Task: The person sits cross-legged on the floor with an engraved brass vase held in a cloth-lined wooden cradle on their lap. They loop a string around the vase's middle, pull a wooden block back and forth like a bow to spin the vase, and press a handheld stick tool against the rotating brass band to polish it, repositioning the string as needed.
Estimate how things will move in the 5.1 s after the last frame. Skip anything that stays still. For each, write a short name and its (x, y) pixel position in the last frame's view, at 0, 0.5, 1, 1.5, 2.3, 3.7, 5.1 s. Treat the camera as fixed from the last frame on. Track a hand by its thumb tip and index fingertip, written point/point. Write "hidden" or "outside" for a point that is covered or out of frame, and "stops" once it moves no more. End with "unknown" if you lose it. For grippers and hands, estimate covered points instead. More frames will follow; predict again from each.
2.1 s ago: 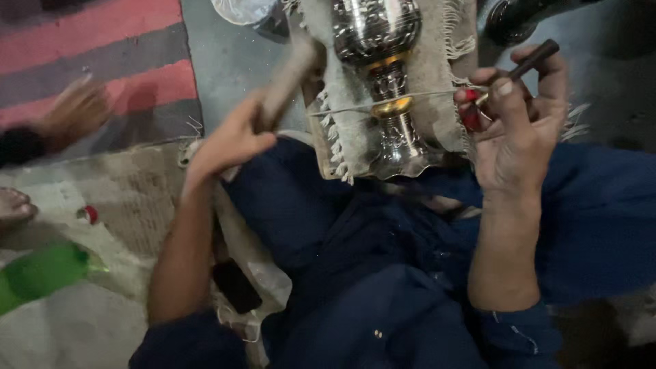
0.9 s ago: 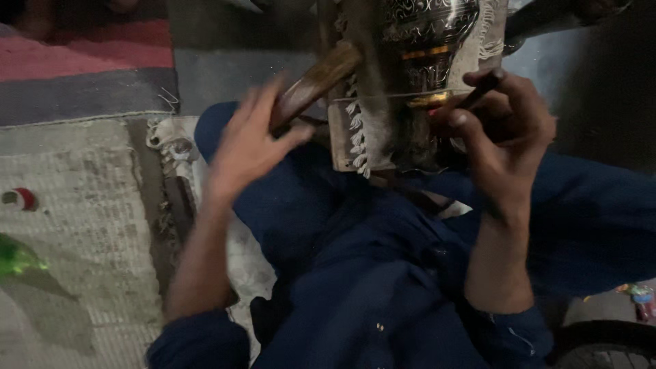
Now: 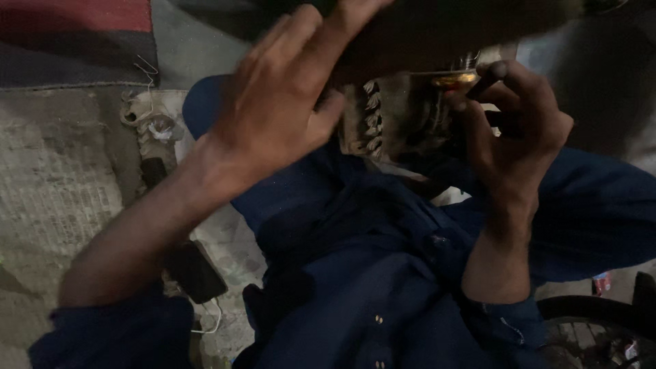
wooden striking block: (410, 36) (353, 54) (402, 28) (368, 22) (397, 35) (423, 12) outside
dark metal chisel tool: (480, 86) (481, 88) (485, 81) (490, 78) (509, 76) (499, 80) (514, 67)
left hand: (331, 78)/(363, 16) (322, 49)/(374, 11) (338, 47)/outside (316, 20)/outside (368, 90)/(386, 6) (351, 19)/outside (376, 77)/outside
right hand: (461, 89)/(490, 66) (461, 93)/(487, 71) (467, 88)/(488, 68) (477, 89)/(507, 59) (492, 90)/(527, 58) (482, 87)/(516, 56) (489, 81)/(530, 45)

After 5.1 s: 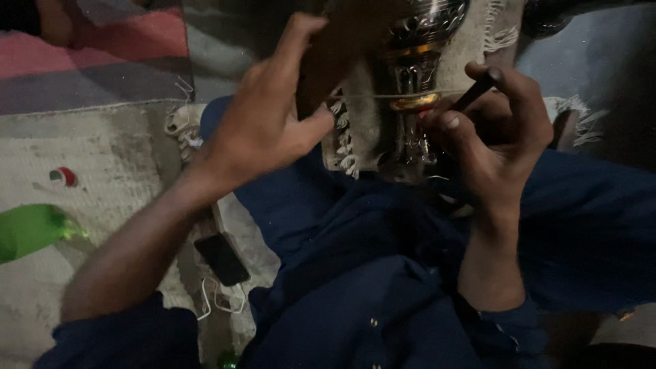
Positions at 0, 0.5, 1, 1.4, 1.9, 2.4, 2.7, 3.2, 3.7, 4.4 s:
wooden striking block: (343, 41) (406, 22) (360, 33) (379, 13) (326, 22) (283, 13) (264, 9) (276, 84) (276, 84) (295, 59)
dark metal chisel tool: (468, 96) (467, 101) (464, 102) (463, 102) (460, 99) (457, 98) (550, 78) (558, 82) (554, 85) (421, 117)
engraved black and brass vase: (417, 56) (417, 56) (417, 56) (417, 56) (417, 56) (417, 56) (417, 56) (404, 45) (408, 39) (405, 95)
left hand: (328, 112)/(321, 23) (309, 69)/(338, 3) (289, 25)/outside (290, 40)/outside (301, 15)/outside unknown
right hand: (447, 109)/(480, 75) (447, 112)/(481, 71) (444, 115)/(476, 79) (447, 111)/(471, 74) (448, 114)/(472, 78) (448, 109)/(467, 77) (530, 83)/(549, 63) (530, 89)/(561, 66) (529, 92)/(558, 68) (412, 122)/(423, 103)

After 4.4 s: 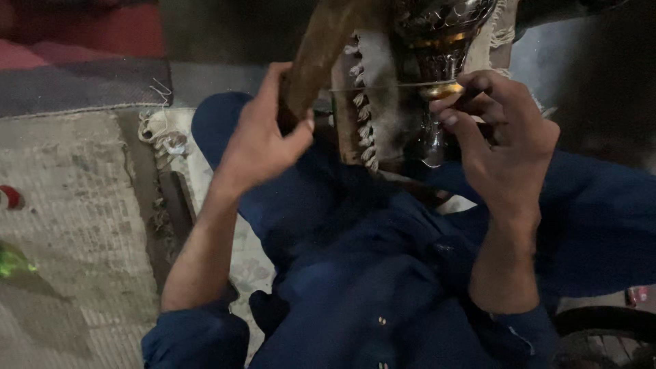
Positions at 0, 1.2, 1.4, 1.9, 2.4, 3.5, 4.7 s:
wooden striking block: (320, 46) (348, 70) (328, 78) (376, 39) (391, 29) (400, 34) (438, 23)
dark metal chisel tool: (463, 98) (460, 98) (459, 100) (461, 98) (469, 95) (478, 98) (480, 93)
left hand: (309, 120)/(298, 72) (310, 99)/(325, 40) (308, 92)/(327, 38) (299, 64)/(348, 11) (309, 57)/outside (319, 57)/(366, 19) (346, 39)/outside
right hand: (451, 105)/(470, 82) (446, 106)/(467, 80) (443, 104)/(464, 82) (453, 105)/(469, 79) (458, 102)/(482, 77) (459, 107)/(485, 81) (466, 104)/(496, 75)

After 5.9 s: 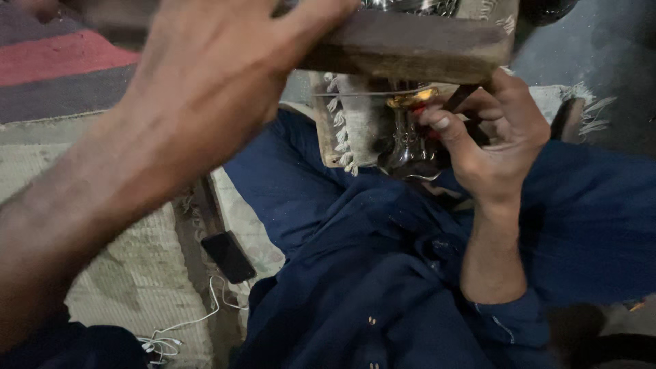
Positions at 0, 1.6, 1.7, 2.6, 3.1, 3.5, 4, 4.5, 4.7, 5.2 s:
wooden striking block: (313, 39) outside outside (270, 92) (270, 92) (270, 92) (265, 56) (295, 74) (310, 72) (279, 102)
dark metal chisel tool: (455, 101) (461, 95) (460, 94) (582, 68) (592, 67) (512, 96) (458, 107) (429, 108) (427, 106) (425, 113)
engraved black and brass vase: (410, 90) (410, 90) (410, 90) (399, 2) (401, 16) (368, 69) stops
left hand: (268, 31)/outside outside (317, 14)/outside (441, 177)/(476, 140) (459, 175)/(471, 178) (347, 111)/(345, 99) (272, 131)/(256, 87) (274, 144)/(257, 90) (273, 137)/(259, 84) (255, 104)/(285, 63)
right hand: (435, 112)/(465, 77) (446, 107)/(468, 73) (443, 105)/(463, 74) (561, 77)/(597, 54) (560, 79)/(604, 50) (489, 106)/(513, 78) (444, 114)/(459, 86) (414, 113)/(434, 94) (413, 114)/(436, 92) (412, 110)/(429, 92)

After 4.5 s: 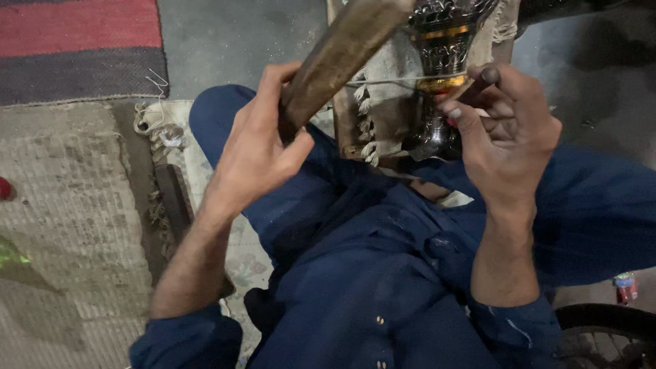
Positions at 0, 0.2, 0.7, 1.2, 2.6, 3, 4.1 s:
wooden striking block: (338, 53) (356, 52) (333, 77) (387, 46) (349, 34) (390, 34) (417, 21)
dark metal chisel tool: (469, 93) (465, 92) (464, 99) (460, 93) (468, 88) (482, 87) (476, 89)
left hand: (303, 130)/(296, 67) (302, 123)/(299, 61) (294, 82)/(357, 30) (309, 97)/(341, 9) (313, 29)/outside (319, 87)/outside (307, 13)/outside
right hand: (452, 99)/(478, 79) (448, 101)/(478, 77) (447, 97)/(472, 77) (448, 96)/(470, 73) (450, 97)/(471, 73) (464, 93)/(495, 55) (460, 104)/(498, 61)

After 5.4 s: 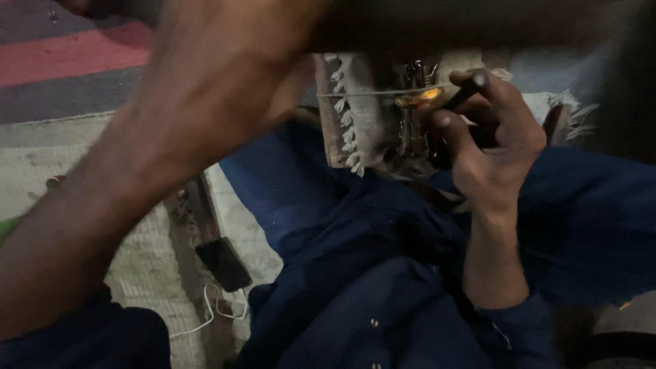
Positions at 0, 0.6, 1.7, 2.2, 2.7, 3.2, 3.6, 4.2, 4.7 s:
wooden striking block: (379, 23) (371, 16) (374, 17) (335, 15) outside (356, 5) (297, 84) (297, 71) (297, 81)
dark metal chisel tool: (457, 99) (466, 96) (464, 96) (469, 94) (479, 89) (526, 70) (572, 66) (597, 79) (573, 82)
left hand: (300, 47)/outside (302, 70)/outside (308, 38)/outside (293, 6)/outside (347, 22)/outside (280, 61)/outside (297, 117)/(297, 53) (284, 54)/(273, 22) (285, 71)/(286, 105)
right hand: (442, 111)/(463, 77) (449, 108)/(487, 69) (447, 110)/(472, 74) (454, 106)/(478, 66) (464, 97)/(494, 59) (517, 80)/(531, 52) (556, 78)/(584, 51) (571, 93)/(596, 79) (554, 91)/(580, 75)

